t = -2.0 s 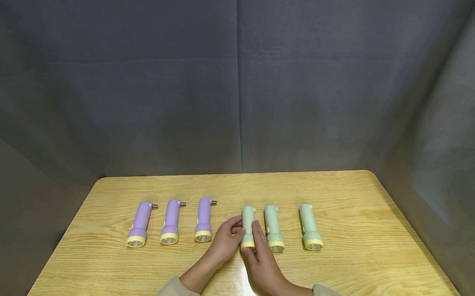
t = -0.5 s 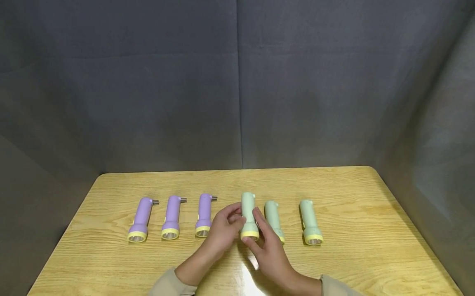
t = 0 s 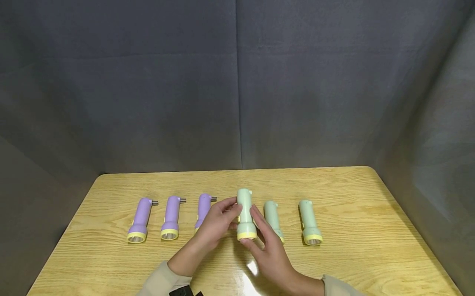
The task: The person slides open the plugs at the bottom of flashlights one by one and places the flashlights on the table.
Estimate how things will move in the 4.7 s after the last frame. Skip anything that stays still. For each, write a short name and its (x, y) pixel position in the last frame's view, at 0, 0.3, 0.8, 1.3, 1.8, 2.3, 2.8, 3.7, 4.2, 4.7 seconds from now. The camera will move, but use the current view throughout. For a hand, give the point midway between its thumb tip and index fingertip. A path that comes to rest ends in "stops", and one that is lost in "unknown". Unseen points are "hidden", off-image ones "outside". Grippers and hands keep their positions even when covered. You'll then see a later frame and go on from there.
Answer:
right hand: (247, 218) (247, 217) (253, 209) (255, 203) (254, 205) (253, 206) (253, 207) (249, 212) (248, 215) (246, 215)

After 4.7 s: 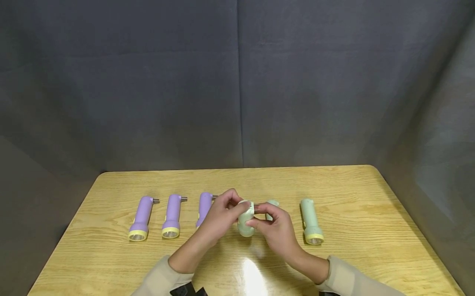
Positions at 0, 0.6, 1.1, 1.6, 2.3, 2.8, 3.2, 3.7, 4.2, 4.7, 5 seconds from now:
green flashlight with yellow rim: (246, 219) (246, 220) (245, 218) (249, 215) (249, 215) (246, 212) (241, 205) (240, 205) (241, 199) (235, 203) (235, 209)
left hand: (246, 203) (247, 203) (247, 199) (246, 194) (248, 200) (246, 195) (239, 187) (238, 188) (238, 190) (232, 193) (231, 200)
right hand: (247, 214) (247, 214) (247, 210) (251, 206) (252, 203) (253, 200) (247, 210) (246, 211) (246, 204) (240, 205) (240, 209)

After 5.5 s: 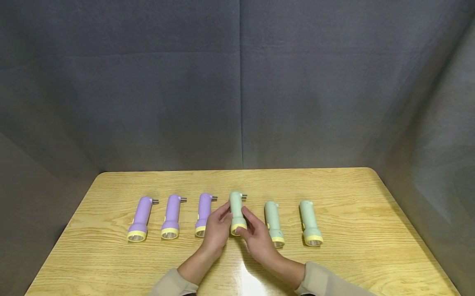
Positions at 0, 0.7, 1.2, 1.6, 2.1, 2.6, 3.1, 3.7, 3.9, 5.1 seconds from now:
left hand: (233, 204) (234, 204) (235, 203) (235, 204) (235, 203) (235, 194) (255, 199) (267, 208) (268, 208) (266, 212)
right hand: (241, 212) (242, 213) (243, 213) (243, 213) (244, 211) (254, 207) (272, 216) (275, 224) stops

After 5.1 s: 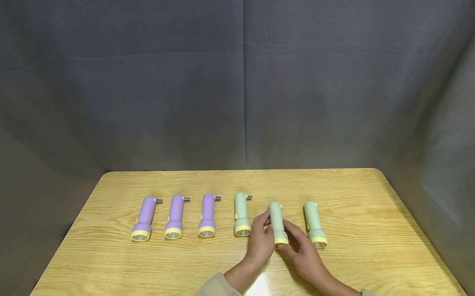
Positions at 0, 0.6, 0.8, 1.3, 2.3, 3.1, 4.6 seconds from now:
green flashlight with yellow rim: (278, 224) (279, 224) (279, 222) (280, 216) (268, 208) (261, 205) (263, 211)
left hand: (270, 213) (271, 212) (271, 211) (272, 204) (256, 186) (254, 183) (260, 193)
right hand: (278, 227) (278, 226) (279, 225) (280, 219) (267, 211) (261, 209) (264, 201)

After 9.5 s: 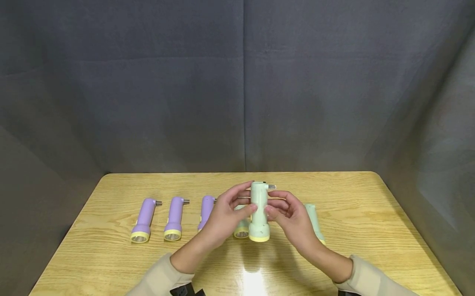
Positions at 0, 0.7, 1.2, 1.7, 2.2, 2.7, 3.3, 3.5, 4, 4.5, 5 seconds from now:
green flashlight with yellow rim: (259, 211) (256, 204) (258, 204) (266, 203) (274, 213) (276, 216) (277, 216) (277, 216) (278, 216) (278, 216) (279, 211)
left hand: (255, 191) (250, 185) (253, 190) (260, 193) (266, 202) (268, 206) (270, 207) (270, 206) (270, 207) (271, 206) (283, 198)
right hand: (266, 198) (261, 211) (263, 210) (270, 208) (275, 214) (278, 217) (279, 217) (279, 217) (279, 216) (280, 215) (295, 216)

